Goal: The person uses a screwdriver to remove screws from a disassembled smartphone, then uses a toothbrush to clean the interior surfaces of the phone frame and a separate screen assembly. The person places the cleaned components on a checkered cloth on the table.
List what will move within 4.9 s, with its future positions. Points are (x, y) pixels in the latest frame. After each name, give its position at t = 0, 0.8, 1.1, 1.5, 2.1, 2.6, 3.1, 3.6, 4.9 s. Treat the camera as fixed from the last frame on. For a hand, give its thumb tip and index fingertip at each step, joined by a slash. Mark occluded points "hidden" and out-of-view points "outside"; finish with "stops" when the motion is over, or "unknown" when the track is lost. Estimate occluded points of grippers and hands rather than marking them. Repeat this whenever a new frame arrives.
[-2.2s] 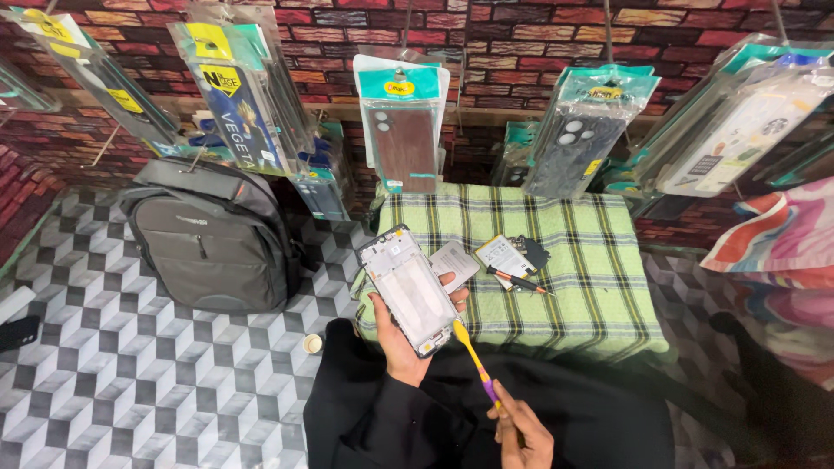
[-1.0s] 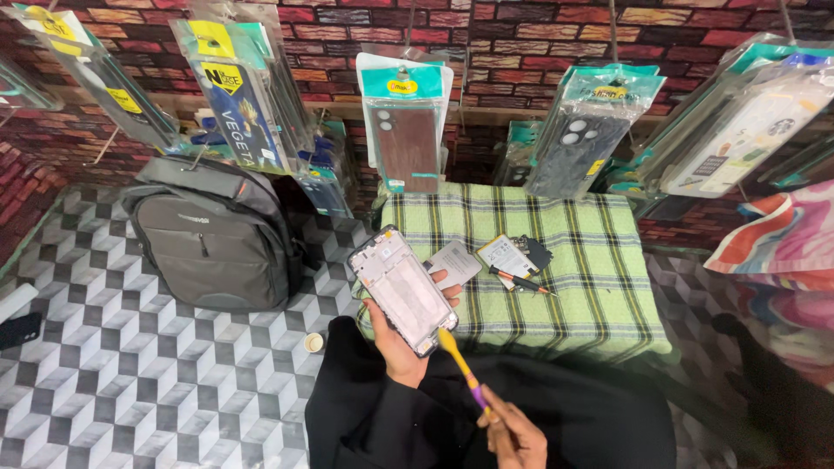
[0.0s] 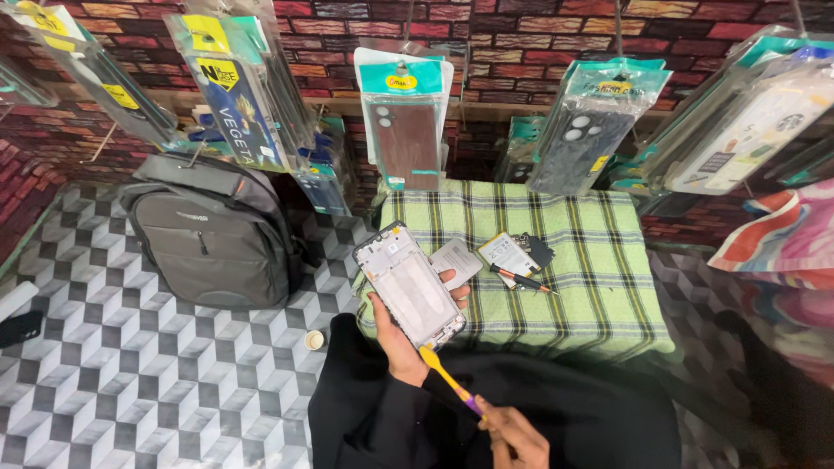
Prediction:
gray smartphone frame: (409, 288) (411, 289) (418, 291) (420, 287) (437, 291) (439, 294) (447, 297) (451, 301) (474, 311)
yellow and purple toothbrush: (461, 392) (481, 379) (478, 382) (477, 385) (474, 382) (501, 371) (482, 379) (474, 383) (509, 364)
left hand: (366, 294)/(425, 261) (368, 292)/(420, 261) (376, 289)/(430, 268) (379, 284)/(436, 266) (396, 288)/(461, 269) (395, 290)/(462, 272) (403, 291)/(468, 274) (410, 295)/(477, 279) (429, 300)/(498, 291)
right hand: (500, 418)/(487, 396) (506, 412)/(494, 386) (506, 412)/(494, 393) (509, 415)/(496, 394) (502, 404)/(492, 384) (518, 406)/(511, 380) (506, 407)/(499, 384) (504, 406)/(495, 390) (523, 400)/(519, 375)

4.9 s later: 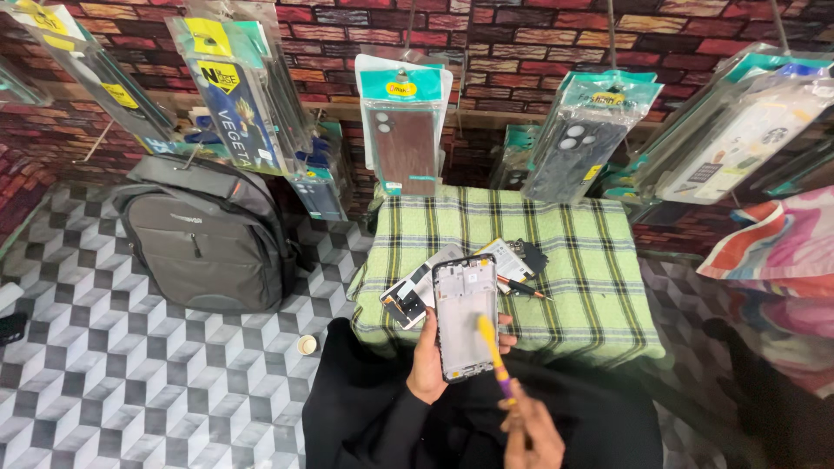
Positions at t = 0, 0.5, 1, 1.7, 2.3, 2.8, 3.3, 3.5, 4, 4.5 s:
gray smartphone frame: (467, 317) (470, 319) (477, 326) (463, 326) (493, 343) (485, 341) (456, 322) (456, 323) (477, 330) (466, 331)
yellow and purple toothbrush: (500, 370) (476, 383) (518, 371) (500, 375) (489, 385) (483, 382) (484, 375) (483, 374) (491, 373) (493, 375)
left hand: (422, 305)/(491, 297) (428, 310)/(495, 302) (436, 315)/(499, 308) (425, 326)/(488, 310) (450, 325)/(515, 332) (439, 319)/(504, 325) (412, 310)/(478, 306) (414, 310)/(480, 307) (436, 315)/(500, 316) (417, 308)/(482, 297)
right hand: (514, 406)/(511, 381) (503, 408)/(499, 384) (524, 402)/(528, 376) (511, 402)/(518, 377) (498, 409)/(503, 383) (493, 409)/(491, 386) (500, 408)/(495, 385) (502, 407)/(494, 388) (507, 406)/(509, 380) (505, 401)/(515, 384)

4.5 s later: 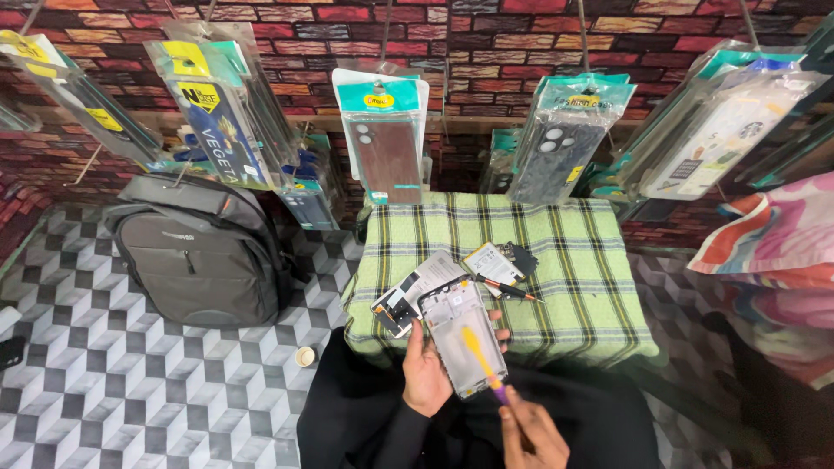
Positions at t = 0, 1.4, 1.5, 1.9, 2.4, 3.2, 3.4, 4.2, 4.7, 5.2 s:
gray smartphone frame: (463, 336) (474, 346) (473, 346) (471, 346) (485, 353) (481, 353) (482, 352) (487, 357) (489, 357) (496, 361)
yellow and purple toothbrush: (493, 379) (513, 371) (495, 379) (492, 376) (512, 375) (521, 369) (503, 375) (523, 370) (530, 368) (509, 375)
left hand: (412, 316)/(477, 302) (426, 320)/(492, 314) (426, 318)/(493, 313) (426, 317)/(490, 310) (445, 325)/(506, 322) (445, 324)/(501, 323) (442, 323)/(504, 321) (448, 329)/(505, 328) (452, 329)/(499, 329) (459, 330)/(519, 334)
right hand: (506, 405)/(514, 388) (515, 398)/(524, 378) (510, 401)/(517, 385) (505, 400)/(513, 381) (516, 401)/(527, 382) (520, 398)/(527, 383) (513, 401)/(522, 383) (521, 401)/(533, 380) (527, 397)/(539, 377) (514, 401)/(523, 382)

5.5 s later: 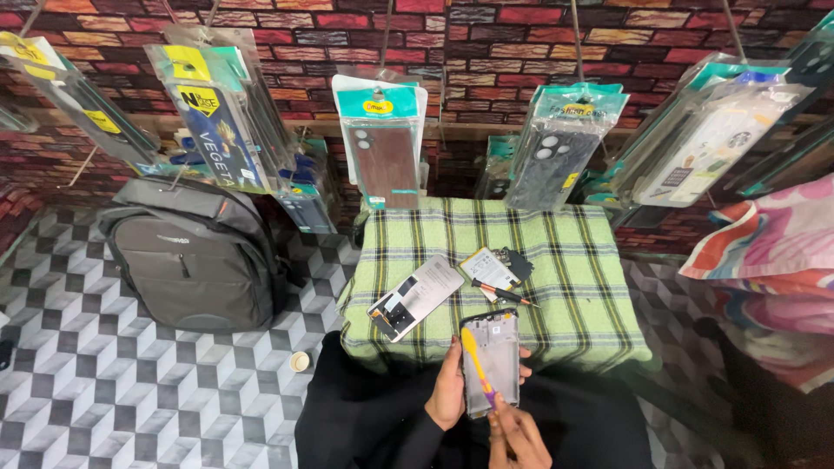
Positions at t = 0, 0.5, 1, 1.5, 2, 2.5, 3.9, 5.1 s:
gray smartphone frame: (491, 363) (490, 365) (484, 362) (482, 362) (480, 361) (480, 360) (469, 353) (464, 347)
yellow and purple toothbrush: (486, 386) (508, 376) (486, 383) (500, 376) (489, 382) (485, 386) (490, 381) (475, 384)
left hand: (454, 334)/(514, 337) (452, 334)/(511, 335) (446, 332)/(504, 331) (443, 332)/(503, 332) (443, 333)/(502, 333) (444, 335)/(500, 332) (435, 332)/(487, 325) (422, 324)/(479, 316)

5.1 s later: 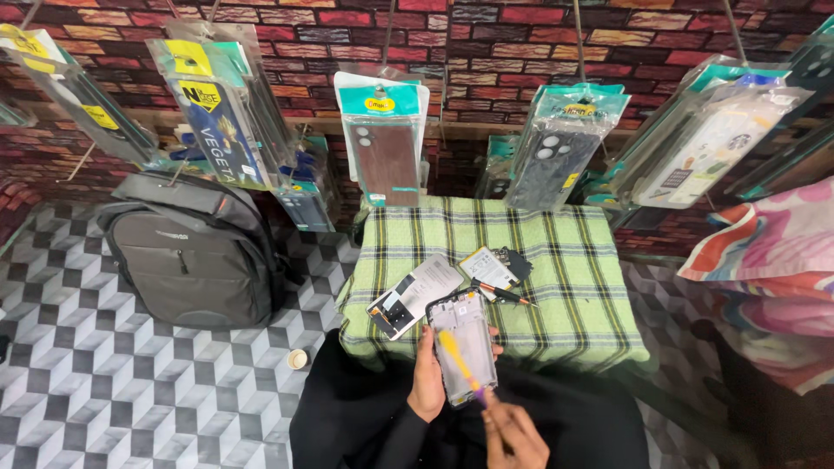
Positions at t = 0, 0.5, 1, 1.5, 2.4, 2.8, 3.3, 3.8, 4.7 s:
gray smartphone frame: (463, 347) (464, 347) (463, 348) (439, 355) (453, 363) (480, 366) stops
yellow and purple toothbrush: (473, 383) (502, 372) (506, 374) (472, 392) (486, 377) (482, 383) (500, 375) (509, 369) (488, 381)
left hand: (420, 323)/(478, 316) (425, 324)/(481, 318) (421, 321)/(469, 313) (407, 318)/(431, 298) (425, 325)/(468, 325) (442, 332)/(493, 323) stops
right hand: (493, 408)/(497, 394) (502, 408)/(509, 386) (509, 403)/(520, 378) (476, 415)/(480, 386) (493, 409)/(500, 385) (496, 411)/(499, 395) (508, 407)/(514, 384) (512, 403)/(522, 380) (498, 409)/(503, 388)

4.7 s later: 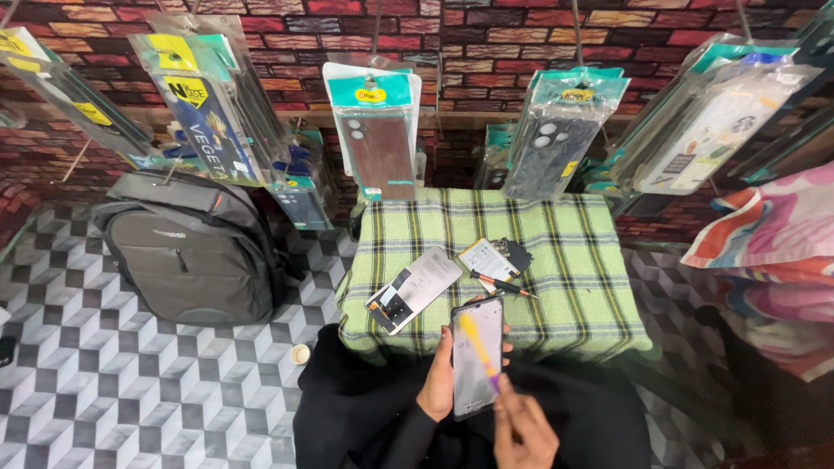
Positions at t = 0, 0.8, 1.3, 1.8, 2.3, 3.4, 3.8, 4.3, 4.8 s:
gray smartphone frame: (477, 357) (375, 317) (380, 317) (459, 357) (468, 356) (451, 342) (449, 341) (441, 336) (432, 334)
yellow and purple toothbrush: (491, 371) (460, 395) (478, 386) (508, 359) (505, 363) (502, 364) (499, 365) (458, 390) (489, 371)
left hand: (441, 326)/(493, 317) (316, 309)/(359, 267) (320, 310)/(363, 268) (423, 315)/(475, 314) (434, 318)/(483, 314) (408, 313)/(459, 296) (402, 312)/(455, 293) (391, 309)/(443, 284) (380, 308)/(434, 283)
right hand: (501, 399)/(506, 379) (495, 417)/(485, 395) (505, 408)/(498, 386) (517, 393)/(523, 370) (513, 400)/(513, 397) (511, 398)/(513, 379) (507, 396)/(509, 386) (488, 409)/(483, 398) (502, 398)/(503, 399)

